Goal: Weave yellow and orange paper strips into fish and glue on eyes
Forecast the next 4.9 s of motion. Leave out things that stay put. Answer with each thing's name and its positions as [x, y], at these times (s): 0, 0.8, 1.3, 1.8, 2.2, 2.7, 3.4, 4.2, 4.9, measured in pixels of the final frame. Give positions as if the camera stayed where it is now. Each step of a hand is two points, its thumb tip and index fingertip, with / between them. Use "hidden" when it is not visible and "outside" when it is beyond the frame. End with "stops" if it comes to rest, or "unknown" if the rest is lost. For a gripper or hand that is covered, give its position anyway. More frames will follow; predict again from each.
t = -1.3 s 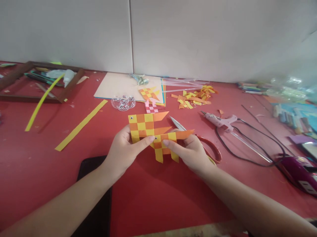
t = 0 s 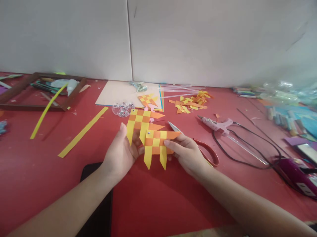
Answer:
joined pair of yellow-orange woven fish: [149, 134] [145, 136] [143, 133] [140, 133] [135, 128] [135, 128] [136, 128] [128, 124] [121, 121]
pink hot glue gun: [217, 126] [217, 126] [215, 126] [204, 137] [183, 158] [181, 155] [182, 156] [202, 139] [222, 121]
left hand: [129, 120]/[143, 124] [157, 148]/[155, 144] [156, 145]/[150, 144] [150, 138]/[141, 129] [145, 133]/[136, 125] [145, 133]/[135, 125] [145, 134]/[136, 123] [139, 130]/[127, 122] [133, 125]/[123, 124]
right hand: [164, 141]/[162, 140] [174, 135]/[173, 132] [227, 128]/[216, 122] unknown

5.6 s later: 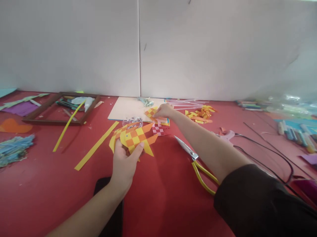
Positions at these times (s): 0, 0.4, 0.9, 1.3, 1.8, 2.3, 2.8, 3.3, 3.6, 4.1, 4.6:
joined pair of yellow-orange woven fish: [133, 137] [132, 137] [132, 138] [130, 139] [131, 139] [134, 139] [142, 142] stops
single yellow-orange woven fish: [151, 113] [151, 111] [153, 105] [162, 131] [172, 164] [175, 169] [176, 162] [173, 161] [172, 159] [172, 162] [172, 165]
left hand: [143, 141]/[133, 137] [142, 141]/[132, 137] [143, 141]/[133, 137] [144, 143]/[133, 139] [143, 142]/[134, 141] [146, 144]/[136, 141] [154, 150]/[141, 140] [156, 153]/[142, 139] [157, 154]/[142, 139] [159, 154]/[141, 139] [160, 157]/[142, 139]
right hand: [153, 113]/[158, 111] [151, 113]/[158, 110] [151, 104]/[154, 103] [169, 126]/[172, 114] [178, 161]/[174, 139] [179, 168]/[172, 166] [176, 163]/[180, 158] [171, 160]/[175, 159] [170, 160]/[172, 156] [168, 163]/[169, 159] [167, 165]/[166, 159]

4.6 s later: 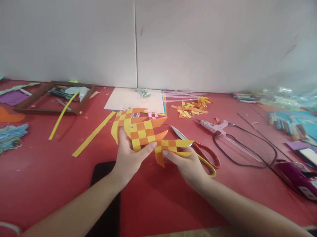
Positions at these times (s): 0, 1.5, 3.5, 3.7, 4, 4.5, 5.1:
joined pair of yellow-orange woven fish: [137, 130] [143, 131] hidden [141, 128] [153, 135] [156, 127] [168, 51]
single yellow-orange woven fish: [167, 147] [167, 148] [165, 146] [164, 146] [172, 164] [171, 165] [159, 99]
left hand: [156, 142]/[138, 126] [156, 140]/[145, 126] unknown
right hand: [163, 150]/[162, 145] [164, 150]/[170, 159] [169, 143]/[170, 144] [170, 143]/[169, 142] [195, 125]/[180, 131] [160, 117]/[162, 115] [178, 57]/[182, 59]

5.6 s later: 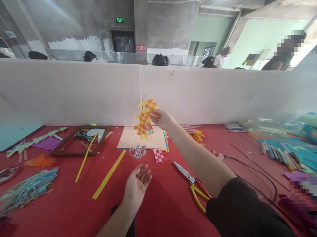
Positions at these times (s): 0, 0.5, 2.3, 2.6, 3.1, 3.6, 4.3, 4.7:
joined pair of yellow-orange woven fish: [147, 111] [151, 131] stops
single yellow-orange woven fish: [142, 130] [141, 137] stops
flat yellow paper strip: [109, 174] [109, 174] [157, 194] [185, 152] [193, 131] [201, 129] stops
clear dish of googly eyes: [138, 151] [138, 151] [138, 151] [138, 151] [138, 151] [138, 150] [134, 144] [136, 144]
left hand: [140, 169]/[140, 166] [147, 170]/[147, 168] unknown
right hand: [154, 107]/[152, 109] [167, 132]/[170, 129] [161, 186]/[156, 165] [182, 145]/[177, 146] [187, 131]/[189, 129] [186, 137]/[187, 133] unknown

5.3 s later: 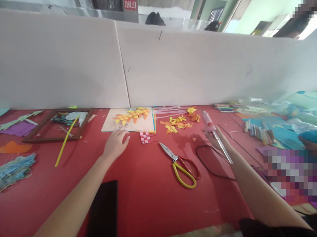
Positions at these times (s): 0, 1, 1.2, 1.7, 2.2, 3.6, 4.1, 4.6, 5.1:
pink hot glue gun: [209, 123] [208, 140] [208, 142] stops
pink checkered woven paper piece: [145, 137] [145, 137] [145, 137] [145, 137] [142, 143] [149, 112] stops
scissors with yellow and red handles: [179, 163] [179, 163] [179, 163] [179, 163] [179, 163] [193, 168] stops
left hand: [128, 137]/[130, 135] [128, 135]/[130, 133] [129, 131]/[132, 128] [133, 130]/[134, 125] [132, 129]/[133, 127] [133, 128]/[136, 126] [126, 125]/[128, 123] [131, 128]/[132, 126] [131, 128]/[130, 127]

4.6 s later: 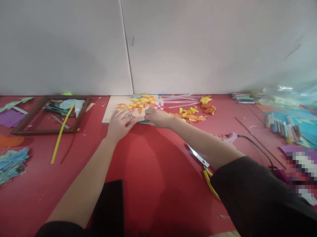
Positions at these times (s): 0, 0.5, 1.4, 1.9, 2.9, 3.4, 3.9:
yellow paper sheet: [156, 124] [156, 124] [156, 124] [156, 124] [143, 119] stops
left hand: [136, 120]/[136, 118] [135, 120]/[135, 119] [136, 115]/[137, 118] [137, 118]/[140, 119] [135, 111]/[141, 108] [135, 115]/[140, 117] [140, 121]/[141, 118]

